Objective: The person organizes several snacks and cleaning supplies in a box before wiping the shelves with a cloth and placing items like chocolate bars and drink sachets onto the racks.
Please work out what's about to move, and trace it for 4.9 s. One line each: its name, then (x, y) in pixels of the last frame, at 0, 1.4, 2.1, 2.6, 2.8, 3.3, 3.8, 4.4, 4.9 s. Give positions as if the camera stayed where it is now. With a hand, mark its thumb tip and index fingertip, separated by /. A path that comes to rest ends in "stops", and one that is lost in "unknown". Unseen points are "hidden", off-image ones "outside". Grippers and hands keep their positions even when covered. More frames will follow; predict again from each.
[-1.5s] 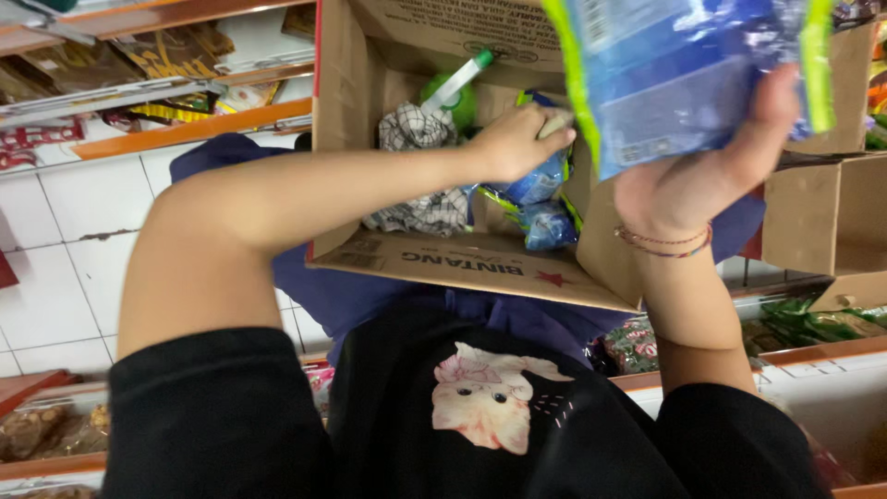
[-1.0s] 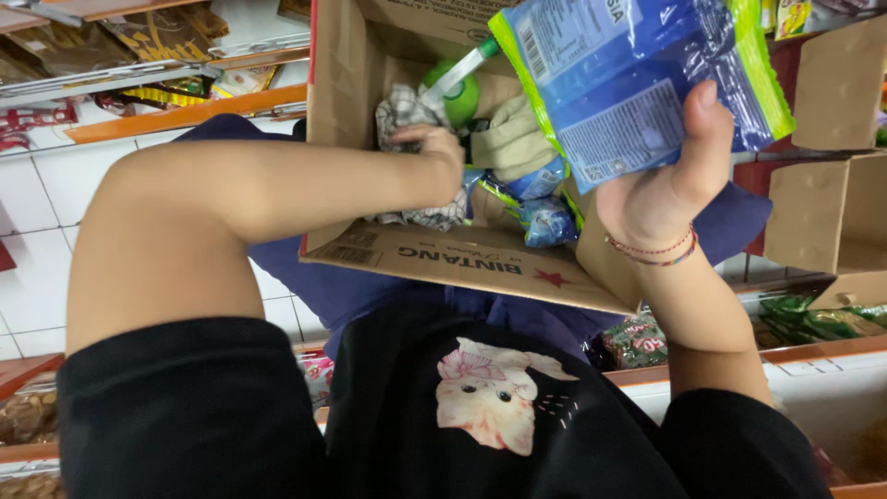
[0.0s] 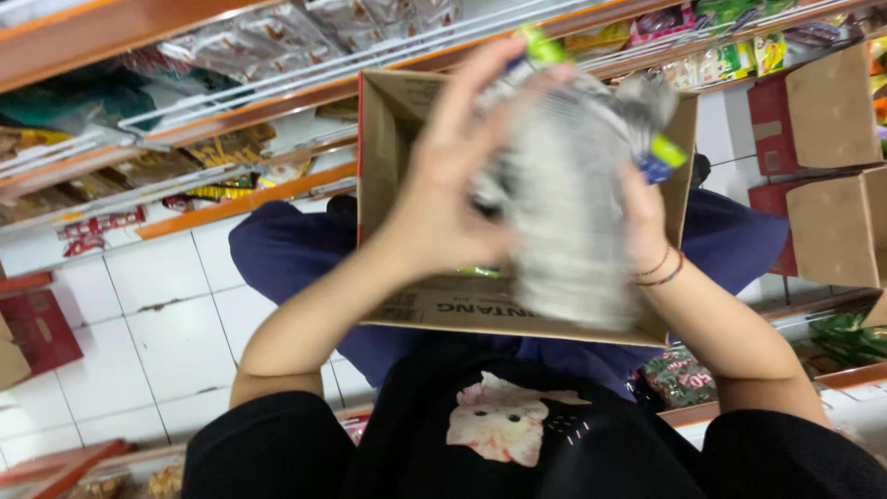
blue Frozen snack bag: (610, 118) (636, 111) (606, 89) (602, 104) (633, 108) (667, 99) (623, 130) (574, 130) (628, 107)
checkered cloth: (568, 194) (448, 97) (604, 172) (615, 181) (598, 167) (549, 225) (471, 256) stops
left hand: (563, 218)/(561, 99) (458, 123)/(439, 83) (574, 204)/(587, 159) (603, 186)/(604, 171) (562, 163)/(605, 142) (512, 258)/(552, 235) (530, 226)/(505, 188) (492, 113)/(511, 64) (489, 128)/(511, 133)
right hand: (608, 157)/(595, 109) (719, 137)/(646, 68) (577, 172)/(572, 141) (619, 132)/(582, 104) (639, 126)/(590, 96) (770, 119)/(708, 54) (686, 145)/(634, 85) (599, 161)/(639, 87) (589, 147)/(662, 116)

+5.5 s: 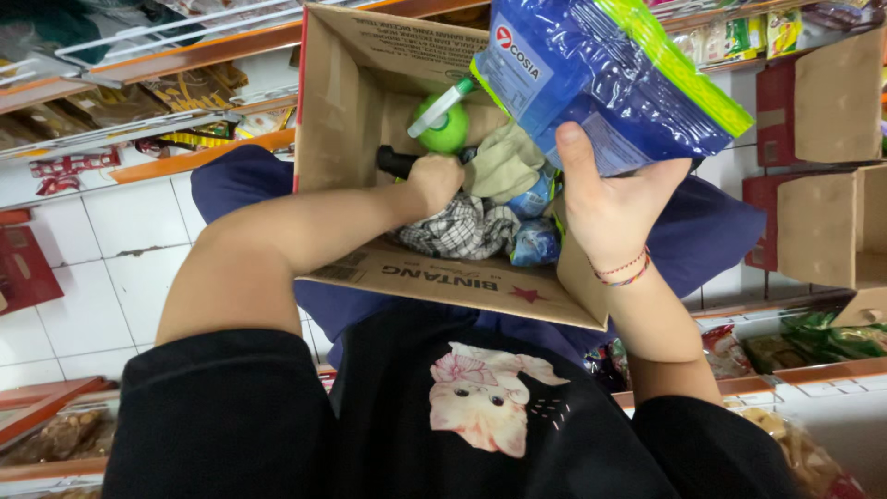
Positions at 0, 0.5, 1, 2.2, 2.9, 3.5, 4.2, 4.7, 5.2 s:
blue Frozen snack bag: (610, 80) (600, 87) (604, 79) (721, 44) (734, 81) (686, 63) (668, 58) outside outside
black barcode scanner: (405, 164) (410, 172) (477, 152) (544, 173) (512, 150) (485, 151) stops
left hand: (449, 178)/(447, 177) (449, 176)/(447, 160) (454, 167)/(460, 163) (523, 248)/(526, 218) (477, 201)/(485, 143) (577, 224)/(584, 124) (588, 117)/(576, 38) (552, 18)/outside (540, 53)/outside
right hand: (568, 131)/(647, 99) (570, 139)/(651, 108) (585, 126)/(660, 93) (743, 63)/(733, 23) (703, 126)/(765, 119) (630, 180)/(667, 111) (632, 111)/(711, 31) outside outside

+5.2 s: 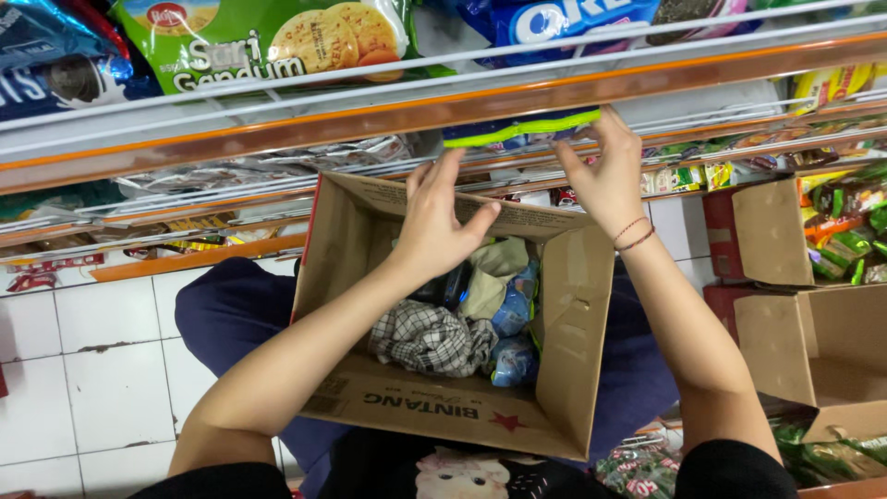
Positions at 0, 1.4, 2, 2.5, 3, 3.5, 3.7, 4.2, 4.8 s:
blue Frozen snack bag: (521, 129) hidden hidden hidden hidden (481, 129) stops
blue Frozen snack bag: (514, 305) (514, 305) (508, 300) (502, 296) (526, 300) (511, 253) (517, 238) (540, 203) (525, 163)
left hand: (492, 206)/(464, 147) (478, 206)/(475, 201) (513, 298)/(521, 288) (509, 275)/(513, 269) (483, 291)/(502, 278) (484, 268)/(439, 175) (501, 265)/(486, 195) (498, 222)/(482, 165) (485, 189)/(457, 154)
right hand: (559, 142)/(568, 114) (508, 274)/(500, 257) (534, 251)/(528, 239) (537, 248)/(529, 233) (563, 221)/(509, 241) (557, 246)/(556, 203) (560, 239)/(568, 199) (555, 230)/(607, 195) (576, 168)/(596, 160)

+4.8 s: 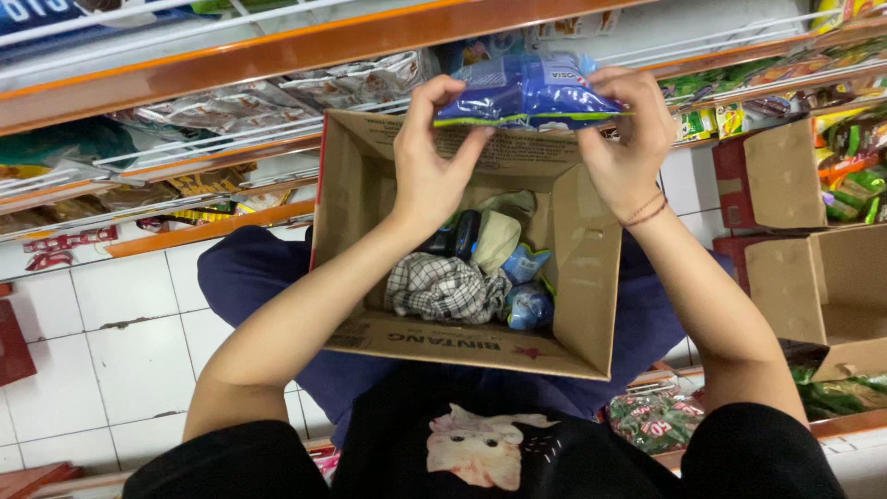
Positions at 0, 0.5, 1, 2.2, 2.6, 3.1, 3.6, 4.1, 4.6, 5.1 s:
blue Frozen snack bag: (527, 94) (518, 66) (500, 68) (498, 70) (489, 68) (494, 53) stops
blue Frozen snack bag: (525, 265) (525, 265) (525, 265) (525, 265) (525, 265) (525, 265) (525, 265) (525, 265) (523, 252) (520, 240)
left hand: (485, 133)/(454, 95) (482, 150)/(467, 84) (486, 145)/(460, 75) (508, 153)/(489, 84) (509, 158)/(493, 86) (494, 153)/(495, 139) (479, 167)/(486, 154) (494, 177)/(498, 155) (523, 263)/(535, 235) (503, 249)/(509, 223)
right hand: (579, 106)/(601, 94) (548, 97)/(572, 54) (539, 123)/(549, 66) (537, 128)/(533, 64) (534, 128)/(531, 66) (536, 128)/(532, 82) (538, 153)/(531, 122) (542, 151)/(537, 140) (533, 162)/(526, 159) (534, 175)/(530, 159)

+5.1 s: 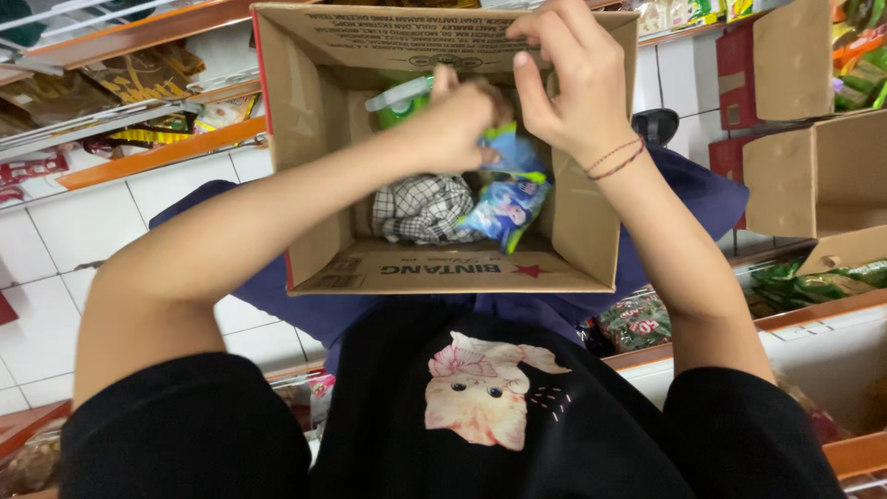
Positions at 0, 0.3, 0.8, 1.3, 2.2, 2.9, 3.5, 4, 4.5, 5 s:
blue Frozen snack bag: (510, 150) (493, 88) (608, 18) (607, 13) (562, 54) (476, 96) outside (515, 15) outside (503, 8)
beige cloth: (477, 137) (477, 137) (477, 137) (473, 133) outside outside (554, 61) outside outside hidden
left hand: (492, 164)/(498, 132) (494, 74)/(470, 47) (477, 45)/(498, 56) (469, 144)/(478, 136) (528, 92)/outside (439, 14)/outside (521, 166)/(557, 140) (391, 0)/outside (525, 117)/(536, 52) (508, 59)/outside
right hand: (524, 62)/(520, 37) (522, 128)/(501, 50) (584, 55)/outside (568, 68)/(599, 23) (551, 64)/(529, 33) (505, 101)/(489, 56) outside (557, 33)/outside (565, 51)/outside (522, 66)/(497, 15)

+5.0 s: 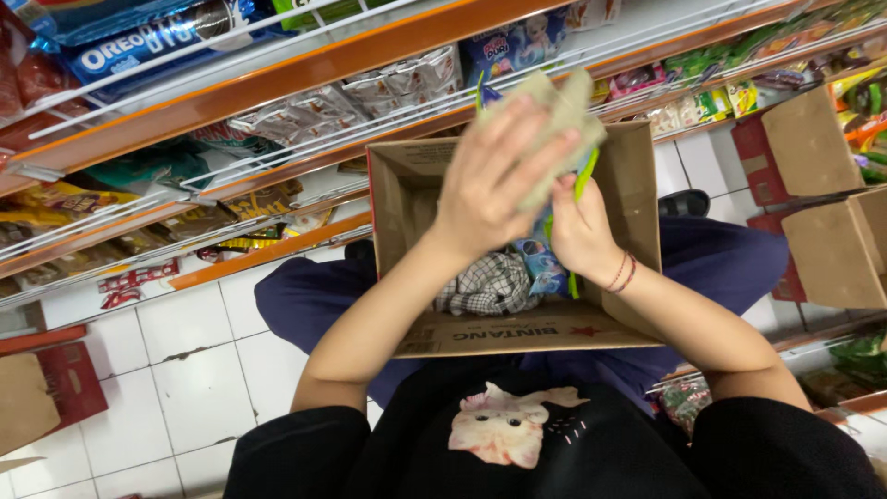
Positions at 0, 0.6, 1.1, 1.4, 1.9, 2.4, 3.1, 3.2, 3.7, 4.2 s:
blue Frozen snack bag: (547, 152) (596, 106) (607, 153) (572, 177) (571, 184) (604, 170) (587, 138) (584, 134) (604, 159) (599, 172)
checkered cloth: (488, 284) (488, 284) (488, 284) (488, 284) (477, 281) (519, 262) (552, 190) (560, 237) (546, 206) (526, 181)
beige cloth: (552, 125) (590, 183) (531, 221) (519, 223) (500, 226) hidden hidden hidden hidden hidden
left hand: (548, 176)/(565, 136) (569, 226)/(601, 202) (523, 227)/(527, 198) (489, 255)/(522, 233) (475, 278)/(488, 260) (462, 251)/(497, 221) (585, 258)/(574, 186) (571, 260)/(598, 236) (578, 273)/(594, 225) (523, 234)/(525, 192)
right hand: (558, 179)/(535, 144) (658, 133)/(632, 83) (650, 142)/(612, 118) (599, 164)/(569, 140) (598, 166)/(568, 152) (616, 177)/(622, 149) (573, 212)/(563, 161) (590, 193)/(558, 155) (630, 170)/(572, 141) (671, 164)/(619, 123)

